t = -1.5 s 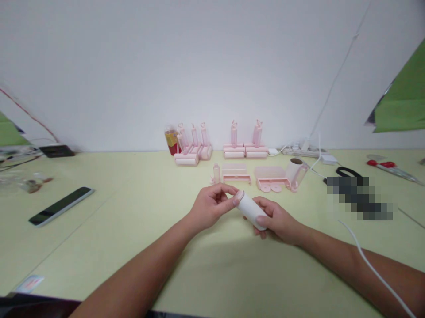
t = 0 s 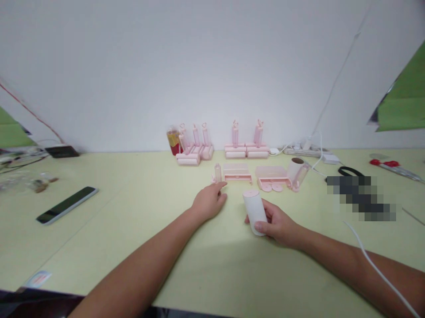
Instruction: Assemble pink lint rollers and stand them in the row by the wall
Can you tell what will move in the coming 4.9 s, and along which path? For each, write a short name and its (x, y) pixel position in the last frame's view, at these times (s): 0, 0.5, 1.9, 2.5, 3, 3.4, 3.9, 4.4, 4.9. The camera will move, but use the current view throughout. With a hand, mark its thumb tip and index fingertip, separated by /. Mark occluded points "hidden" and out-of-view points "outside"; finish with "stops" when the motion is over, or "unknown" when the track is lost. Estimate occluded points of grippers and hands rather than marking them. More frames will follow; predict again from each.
white adhesive paper roll: (256, 214) (255, 214) (260, 212) (260, 202) (259, 200) (260, 203) (260, 215) (257, 223) (264, 236)
round pink end cap: (250, 193) (251, 194) (270, 207) (268, 188) (266, 183) hidden hidden hidden hidden
pink roller housing: (238, 178) (238, 178) (240, 208) (240, 195) (246, 193) (252, 194) (249, 217) (246, 225) (249, 236)
left hand: (226, 195)/(227, 184) (231, 193)/(230, 186) (241, 218)/(238, 209) (238, 205)/(241, 197) (243, 191)/(244, 202) (250, 194)/(248, 202) (254, 203)/(256, 191) (256, 208)/(262, 201) (262, 214)/(267, 211)
right hand: (255, 227)/(248, 213) (254, 227)/(249, 213) (257, 228)/(251, 209) (257, 212)/(255, 200) (257, 206)/(254, 201) (255, 211)/(267, 183) (261, 227)/(258, 186) (264, 201)/(243, 210) (266, 202)/(241, 228)

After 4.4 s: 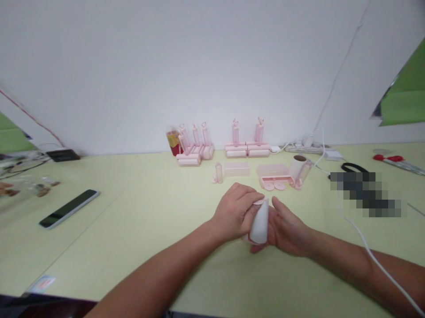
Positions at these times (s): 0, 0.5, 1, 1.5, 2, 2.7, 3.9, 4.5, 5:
white adhesive paper roll: (260, 223) (267, 236) (275, 241) (265, 230) (269, 236) stops
pink roller housing: (250, 225) (254, 238) (260, 247) (253, 240) (257, 244) (256, 247) (258, 243) stops
left hand: (259, 207)/(265, 200) (265, 214)/(270, 210) (264, 214)/(271, 212) (258, 207)/(264, 204) (258, 210)/(263, 210) (261, 213)/(264, 211) (265, 222)/(258, 214) (256, 211)/(257, 213) (256, 209)/(254, 214)
right hand: (267, 200)/(246, 209) (269, 201)/(244, 228) (269, 201)/(251, 242) (253, 230)/(251, 202) (259, 241)/(248, 208) (260, 248)/(245, 208) (258, 232)/(252, 212) (259, 234)/(253, 215) (258, 234)/(253, 215)

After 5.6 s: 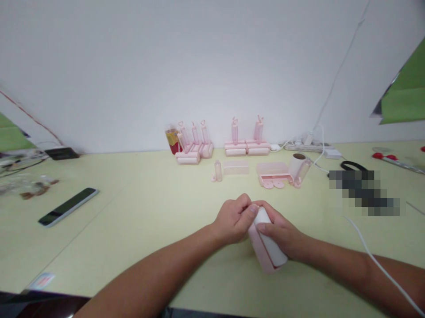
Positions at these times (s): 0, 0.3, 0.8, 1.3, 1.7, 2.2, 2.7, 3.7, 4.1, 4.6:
white adhesive paper roll: (271, 238) (265, 227) (264, 224) (262, 218) (264, 217) (269, 207) (280, 205) (277, 208) stops
pink roller housing: (261, 246) (258, 235) (255, 230) (254, 223) (255, 222) (258, 210) (270, 205) (267, 208) stops
translucent pink roller handle: (218, 170) (218, 170) (218, 170) (218, 170) (217, 170) (225, 171) (250, 202) (250, 204) (250, 207) (250, 208)
left hand: (256, 209)/(250, 215) (253, 198)/(246, 208) (246, 194)/(246, 204) (221, 176)/(210, 165) (222, 177)/(216, 170) (232, 178)/(228, 175) (246, 212)/(243, 205) (242, 211)/(248, 202) (244, 210)/(252, 203) (245, 212)/(255, 205)
right hand: (257, 226)/(250, 212) (255, 219)/(252, 202) (258, 213)/(253, 199) (256, 210)/(255, 197) (256, 208)/(255, 194) (266, 196)/(261, 188) (270, 193)/(265, 192) (266, 197)/(264, 189) (266, 198)/(265, 191) (264, 200)/(264, 189)

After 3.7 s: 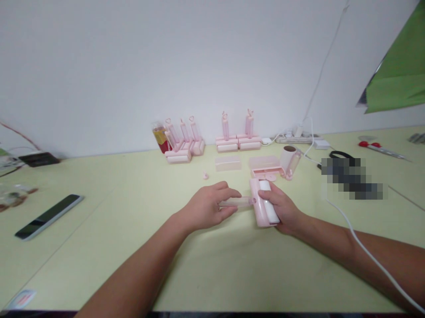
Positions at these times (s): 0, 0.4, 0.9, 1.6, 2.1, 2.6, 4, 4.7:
white adhesive paper roll: (269, 202) (269, 203) (267, 205) hidden hidden hidden (265, 234) (265, 232)
pink roller housing: (259, 203) (259, 204) (257, 206) hidden hidden (296, 256) (255, 227) (251, 225)
translucent pink roller handle: (236, 203) (237, 205) (238, 207) (241, 213) (252, 215) (256, 214) (240, 199) (247, 189)
pink handle cap with hanging loop: (205, 176) (205, 176) (205, 176) (217, 187) (227, 197) (241, 209) (226, 185) (240, 172)
left hand: (234, 208)/(240, 198) (235, 207)/(244, 199) (237, 210)/(247, 202) (213, 180)/(215, 169) (227, 195)/(223, 198) (243, 213)/(240, 213) (227, 181)/(225, 186) (232, 167)/(231, 158)
right hand: (258, 193)/(255, 185) (258, 193)/(256, 186) (255, 196)/(256, 184) (259, 218)/(253, 215) (253, 221)/(257, 217) (250, 223)/(258, 218) (252, 204)/(247, 202) (248, 207)/(261, 212)

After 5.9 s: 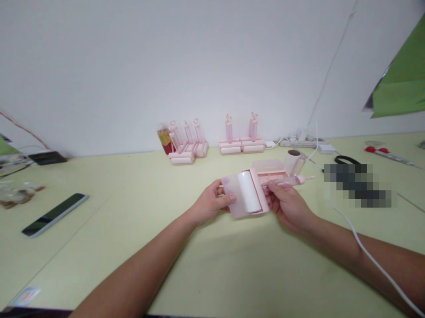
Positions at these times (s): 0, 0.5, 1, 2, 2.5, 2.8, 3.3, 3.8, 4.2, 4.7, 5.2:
white adhesive paper roll: (249, 193) (241, 203) (245, 195) (199, 169) (199, 170) (199, 170) (199, 170) (199, 170) (199, 168) (191, 162) (187, 162)
pink roller housing: (260, 190) (251, 200) (253, 199) (197, 163) (196, 164) (196, 164) (196, 164) (196, 164) (197, 161) (188, 159) (183, 159)
translucent pink roller handle: (282, 184) (278, 194) (279, 190) (191, 153) (192, 152) (192, 152) (192, 152) (192, 152) (190, 151) (182, 145) (177, 145)
pink handle cap with hanging loop: (304, 179) (303, 190) (304, 186) (187, 141) (187, 139) (187, 139) (187, 139) (187, 139) (186, 140) (177, 134) (173, 134)
translucent roller cover: (234, 197) (238, 203) (242, 198) (199, 170) (200, 171) (200, 171) (200, 171) (200, 171) (199, 169) (192, 163) (188, 162)
assembled pink lint roller: (181, 157) (181, 157) (181, 157) (181, 157) (180, 157) (180, 158) (180, 160) (180, 156) (180, 156) (176, 156) (172, 157)
left hand: (237, 198)/(235, 185) (243, 205)/(244, 191) (259, 233)/(256, 190) (196, 168)/(187, 159) unknown
right hand: (268, 183)/(266, 191) (259, 198)/(259, 200) (262, 194)/(259, 199) (252, 207)/(250, 204) (253, 204)/(250, 204) (253, 203)/(251, 204) (253, 202)/(251, 204) (252, 203)/(250, 205) (252, 205)/(250, 205) stops

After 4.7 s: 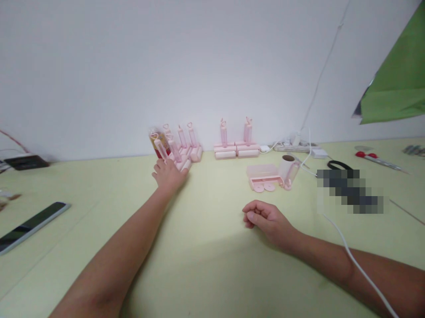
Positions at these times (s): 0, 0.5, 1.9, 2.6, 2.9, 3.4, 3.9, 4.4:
white adhesive paper roll: (286, 168) (286, 168) (286, 167) (232, 187) (220, 227) (232, 229) (233, 235) (234, 237)
round pink end cap: (258, 187) (258, 187) (258, 187) (256, 199) (255, 203) (244, 214) (246, 220) (246, 224)
left hand: (187, 169)/(172, 161) (183, 168)/(166, 160) (285, 162)/(288, 158) (229, 166)/(222, 168) (231, 208)/(224, 196) (245, 233)/(237, 212) (249, 238)/(242, 219) (250, 240)/(244, 220)
right hand: (246, 216)/(245, 214) (246, 216)/(245, 215) (248, 210)/(246, 210) (254, 207)/(253, 198) (256, 207)/(253, 202) (250, 219)/(245, 209) (249, 230)/(246, 217) (249, 233)/(248, 222)

